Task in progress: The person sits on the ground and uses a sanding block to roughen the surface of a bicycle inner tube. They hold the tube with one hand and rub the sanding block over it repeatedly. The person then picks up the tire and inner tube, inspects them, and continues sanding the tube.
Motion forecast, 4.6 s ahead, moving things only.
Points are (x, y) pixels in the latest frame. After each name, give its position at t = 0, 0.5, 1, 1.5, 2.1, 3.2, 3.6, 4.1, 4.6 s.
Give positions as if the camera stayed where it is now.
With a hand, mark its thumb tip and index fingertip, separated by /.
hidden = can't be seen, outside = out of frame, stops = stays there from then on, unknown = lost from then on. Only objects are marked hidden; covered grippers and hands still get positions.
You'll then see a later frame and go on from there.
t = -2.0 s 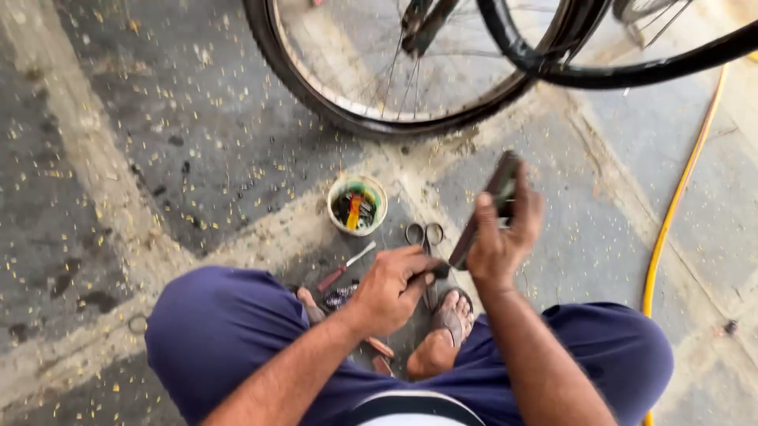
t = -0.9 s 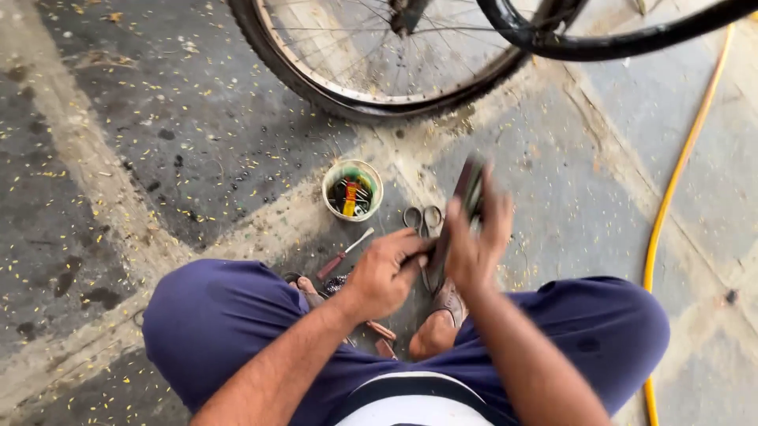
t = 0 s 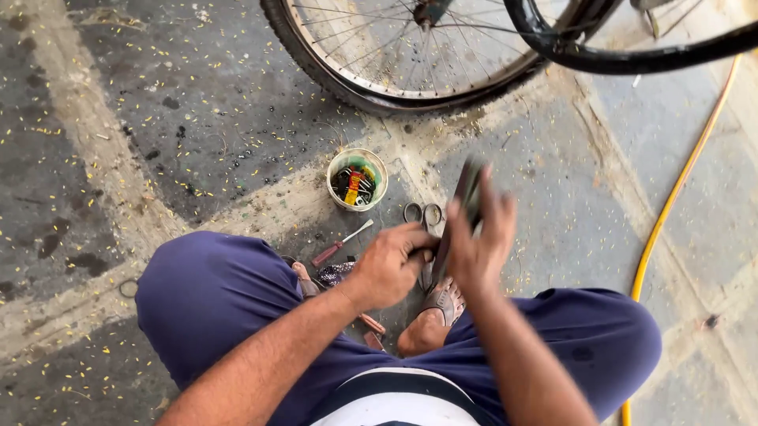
green sanding block: (461, 213) (481, 193) (461, 248) (443, 255) (495, 194) (480, 189) (483, 188) (444, 241) (498, 191)
small black rubber patch: (431, 247) (429, 247) (426, 238) (424, 251) (431, 235) (429, 240) (431, 246) (420, 230) (433, 238)
left hand: (425, 253)/(439, 246) (417, 256)/(430, 246) (417, 252)/(433, 237) (424, 257)/(441, 243) (417, 246)/(436, 230) (415, 251)/(430, 242) (418, 257)/(435, 243) (415, 234)/(423, 228) (417, 248)/(430, 239)
right hand: (454, 214)/(489, 182) (468, 204)/(508, 174) (454, 234)/(482, 206) (446, 232)/(479, 197) (481, 196)/(522, 166) (469, 201)/(508, 173) (468, 199)/(513, 167) (447, 231)/(468, 192) (482, 204)/(523, 174)

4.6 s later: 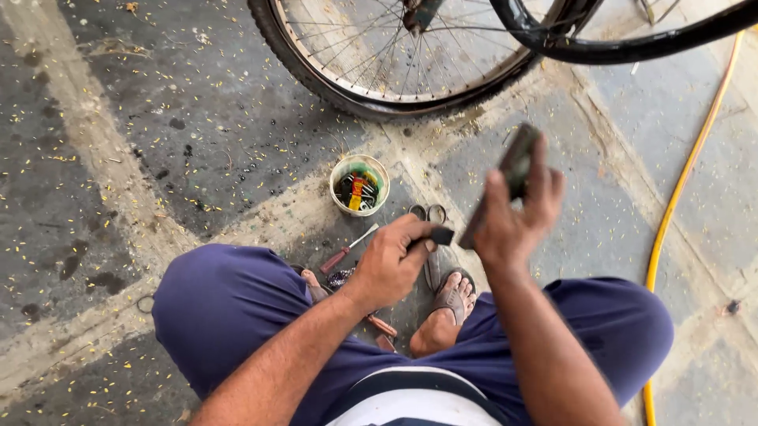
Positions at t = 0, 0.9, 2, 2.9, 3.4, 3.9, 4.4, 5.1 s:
green sanding block: (503, 183) (458, 273) (499, 207) (455, 239) (488, 205) (433, 270) (453, 195) (437, 234)
small black rubber patch: (441, 235) (436, 241) (439, 241) (424, 233) (436, 239) (419, 244) (422, 238) hidden
left hand: (425, 246)/(438, 236) (429, 255)/(446, 236) (424, 252)/(444, 230) (415, 237)/(424, 231) (422, 246)/(437, 229) (427, 250)/(444, 235) (418, 246)/(433, 234) (420, 249)/(434, 240)
right hand: (488, 198)/(527, 164) (464, 227)/(490, 209) (483, 204)/(515, 183) (450, 236)/(466, 196) (467, 208)/(501, 177) (445, 223)/(475, 185) (441, 198)/(475, 159) (429, 229)/(461, 187)

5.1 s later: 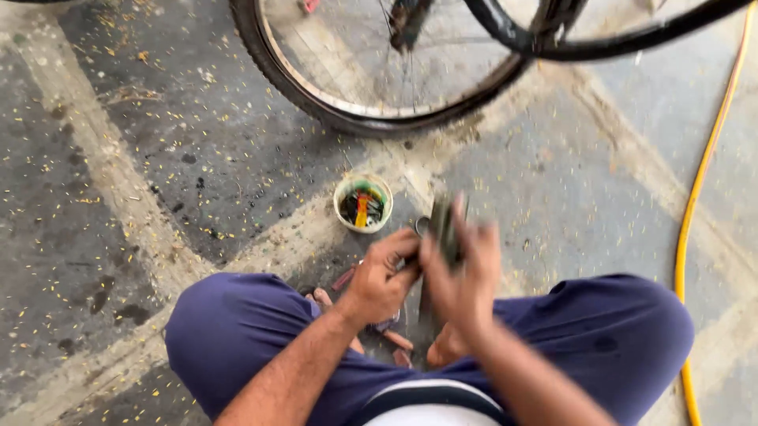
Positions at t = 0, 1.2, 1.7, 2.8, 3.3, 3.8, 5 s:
green sanding block: (441, 246) (456, 247) (451, 221) (443, 265) (471, 196) (449, 241) (474, 197)
small black rubber patch: hidden (420, 241) (429, 260) hidden (431, 256) (428, 246) (436, 258)
left hand: (424, 263)/(438, 252) (420, 246)/(429, 240) (424, 264)/(437, 253) (426, 268)/(445, 252) (423, 264)/(439, 252) (422, 251)/(430, 242) (428, 266)/(442, 251)
right hand: (433, 241)/(460, 197) (451, 233)/(479, 192) (444, 226)/(471, 188) (435, 245)/(461, 206) (454, 205)/(499, 169) (442, 244)/(460, 201) (462, 206)/(499, 173)

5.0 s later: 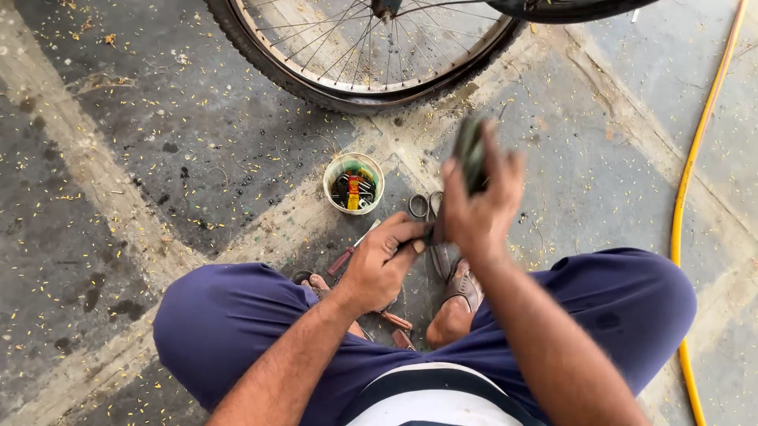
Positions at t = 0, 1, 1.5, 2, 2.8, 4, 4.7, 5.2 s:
green sanding block: (465, 169) (463, 218) (489, 169) (448, 256) (440, 262) (492, 173) (477, 160) (449, 218)
right hand: (453, 180)/(491, 142) (448, 217)/(469, 172) (466, 182)/(506, 144) (454, 205)/(479, 170) (446, 214)/(473, 178) (461, 184)/(499, 143) (460, 174)/(502, 135) (438, 223)/(454, 179)

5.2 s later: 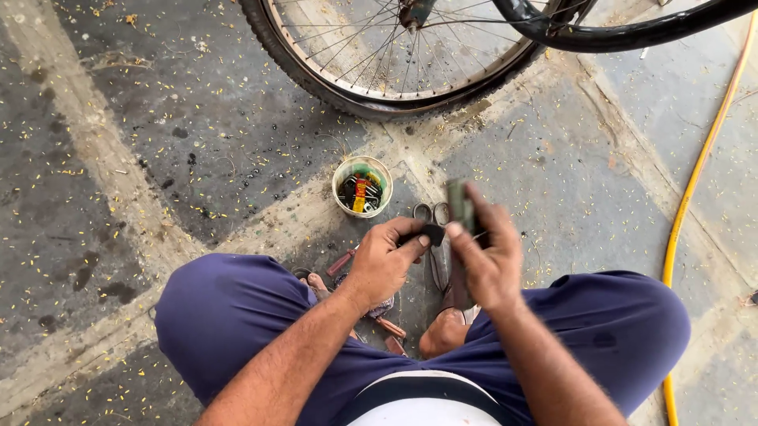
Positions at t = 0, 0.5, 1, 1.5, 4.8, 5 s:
green sanding block: (459, 231) (502, 183) (461, 269) (468, 236) hidden hidden
small black rubber patch: (432, 234) (437, 241) (436, 242) (436, 254) hidden hidden
black bicycle inner tube: (610, 39) (610, 39) (610, 39) hidden outside outside
left hand: (426, 241)/(432, 235) (422, 248)/(434, 238) (428, 252)/(443, 243) (435, 262)/(451, 251) (451, 154)/(440, 107) (455, 171)/(445, 117)
right hand: (449, 234)/(468, 193) (480, 195)/(527, 164) (461, 234)/(483, 211) (455, 219)/(488, 192) unknown

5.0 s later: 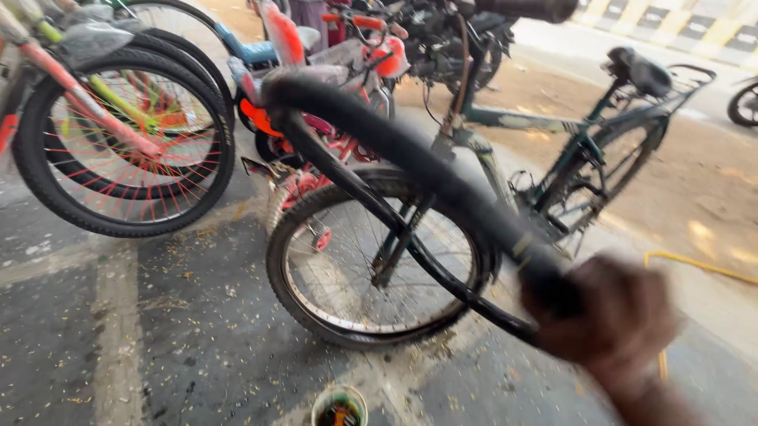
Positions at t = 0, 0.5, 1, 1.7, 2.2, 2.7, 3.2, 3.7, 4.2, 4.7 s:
black bicycle inner tube: (474, 213) outside outside outside outside outside outside outside (167, 417) (167, 410)
dark patterned cloth rag: hidden outside outside outside outside (468, 415) outside (442, 399) (423, 329) (420, 331)
left hand: (407, 415)/(397, 368) outside outside outside outside/(205, 401) outside/(206, 409) outside/(198, 410) outside/(208, 405) (206, 404)/(227, 354) (198, 398)/(224, 356)
right hand: (519, 282)/(566, 275) outside outside outside outside (448, 379)/(444, 369) (431, 406)/(430, 400) (431, 356)/(425, 354) (442, 301)/(435, 299) (441, 297)/(438, 300)

